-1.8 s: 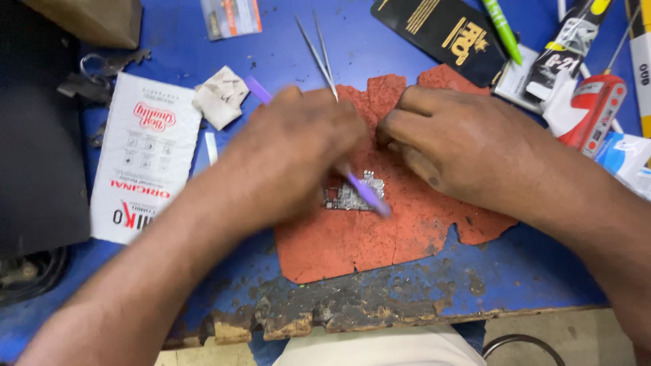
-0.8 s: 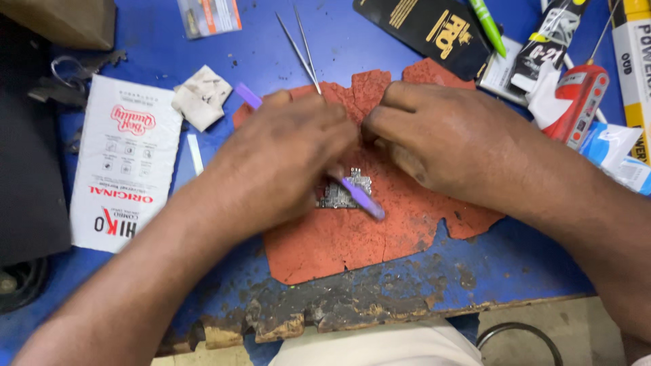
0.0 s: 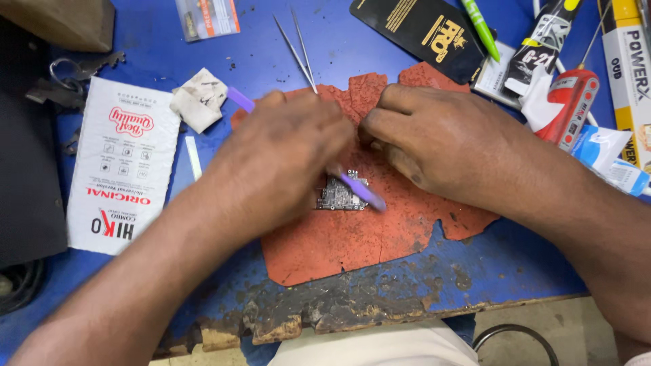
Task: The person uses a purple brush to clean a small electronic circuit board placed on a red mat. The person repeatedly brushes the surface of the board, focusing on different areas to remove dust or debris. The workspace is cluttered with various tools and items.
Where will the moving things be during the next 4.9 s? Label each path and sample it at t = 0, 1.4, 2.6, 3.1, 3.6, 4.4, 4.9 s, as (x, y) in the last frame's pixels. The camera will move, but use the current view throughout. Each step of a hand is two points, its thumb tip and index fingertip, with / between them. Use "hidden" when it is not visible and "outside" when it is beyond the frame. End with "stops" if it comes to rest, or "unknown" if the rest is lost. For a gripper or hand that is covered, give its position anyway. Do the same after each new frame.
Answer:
purple toothbrush: (347, 180) (315, 172) (273, 126) (284, 111) (324, 166) (337, 180) (339, 188)
left hand: (318, 158)/(333, 161) (281, 155)/(301, 136) (249, 106)/(243, 97) (271, 94)/(247, 88) (317, 151)/(302, 141) (320, 160)/(323, 158) (313, 171)/(322, 169)
right hand: (388, 152)/(378, 137) (386, 151)/(374, 138) (378, 168)/(369, 150) (371, 204)/(351, 170) (393, 144)/(391, 128) stops

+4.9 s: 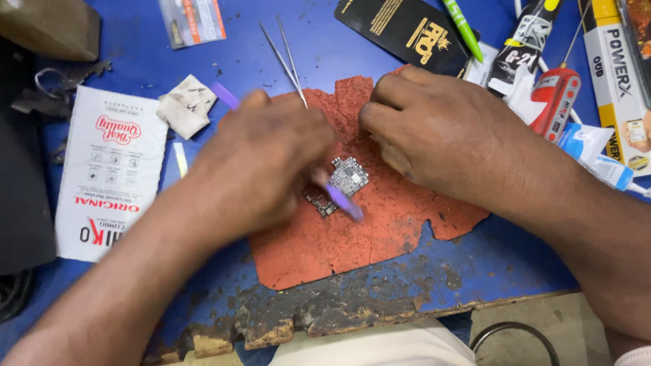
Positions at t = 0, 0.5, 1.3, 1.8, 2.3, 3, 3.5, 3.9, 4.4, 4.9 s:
purple toothbrush: (330, 188) (312, 166) (319, 172) (329, 183) (320, 172) (332, 184) (320, 171) (332, 182) (323, 168) (318, 161)
left hand: (304, 172)/(312, 169) (294, 144)/(293, 142) (302, 150)/(308, 147) (300, 166)/(312, 165) (305, 158)/(304, 149) (311, 164)/(313, 165) (307, 155)/(305, 144) (305, 164)/(312, 159) (310, 150)/(302, 144) (307, 143)/(295, 140)

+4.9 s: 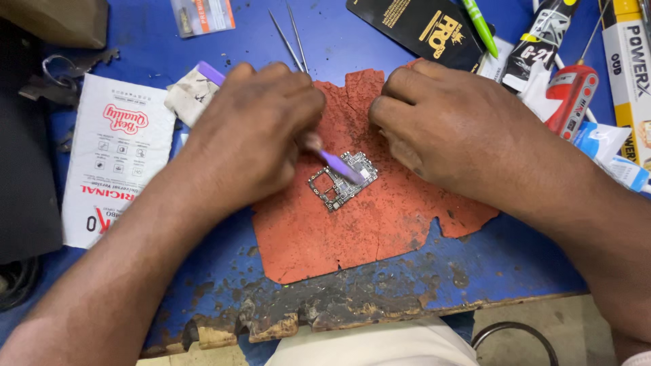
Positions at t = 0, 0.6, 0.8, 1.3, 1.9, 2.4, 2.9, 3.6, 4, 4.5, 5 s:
purple toothbrush: (327, 157) (328, 154) (341, 173) (344, 176) (342, 177) (340, 165) (328, 146) (348, 171) (329, 149) (338, 163) (343, 164)
left hand: (315, 138)/(303, 135) (312, 140)/(305, 132) (323, 155)/(322, 151) (309, 160)/(322, 154) (314, 159)/(322, 153) (325, 145)/(322, 140) (305, 131)/(303, 125) (323, 161)/(331, 146) (313, 133)/(306, 126) (327, 148)/(319, 139) (319, 149)/(325, 146)

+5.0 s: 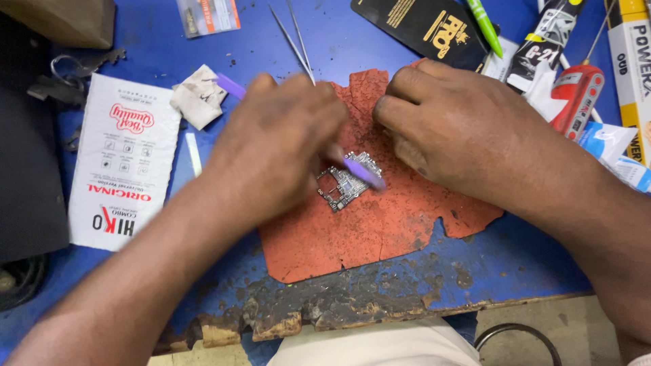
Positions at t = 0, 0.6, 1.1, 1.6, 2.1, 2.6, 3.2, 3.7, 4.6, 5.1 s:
purple toothbrush: (348, 163) (352, 167) (333, 143) (338, 154) (353, 169) (341, 151) (334, 159) (324, 158) (321, 159) (336, 182)
left hand: (324, 147)/(330, 145) (325, 152)/(332, 147) (321, 129)/(307, 125) (326, 140)/(317, 132) (332, 153)/(338, 141) (329, 143)/(323, 131) (322, 143)/(317, 133) (303, 141)/(303, 135) (305, 140)/(305, 134) (309, 167)/(322, 162)

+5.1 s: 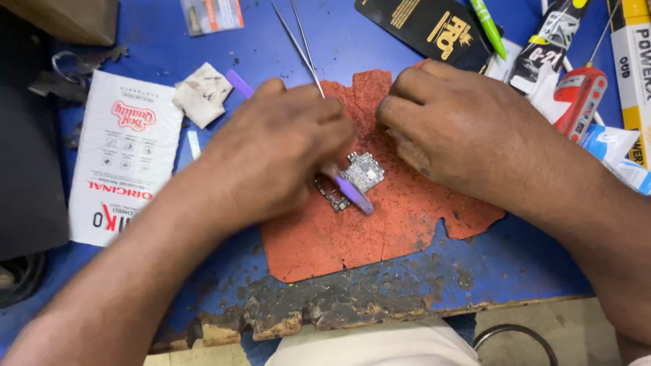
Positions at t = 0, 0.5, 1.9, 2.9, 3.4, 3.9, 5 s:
purple toothbrush: (340, 181) (336, 172) (335, 161) (338, 153) (346, 155) (358, 167) (334, 160)
left hand: (314, 166)/(327, 160) (313, 151)/(325, 152) (316, 142)/(323, 134) (329, 158)/(325, 126) (331, 146)/(328, 130) (330, 174)/(344, 145) (322, 156)/(320, 138)

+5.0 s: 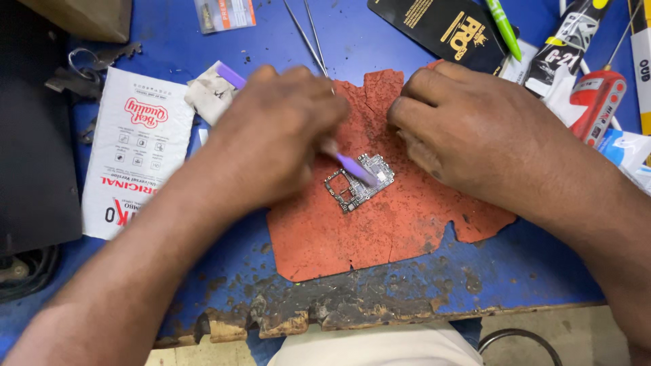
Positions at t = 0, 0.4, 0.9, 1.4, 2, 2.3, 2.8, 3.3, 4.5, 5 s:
purple toothbrush: (342, 159) (354, 184) (339, 167) (335, 160) (337, 157) (339, 161) (360, 184) (347, 156) (350, 145) (359, 155)
left hand: (330, 154)/(328, 136) (327, 169)/(340, 164) (321, 146)/(328, 142) (319, 137)/(321, 134) (320, 138)/(321, 132) (323, 139)/(327, 135) (338, 166)/(351, 155) (336, 151)/(335, 127) (329, 131)/(330, 124) (338, 143)/(346, 127)

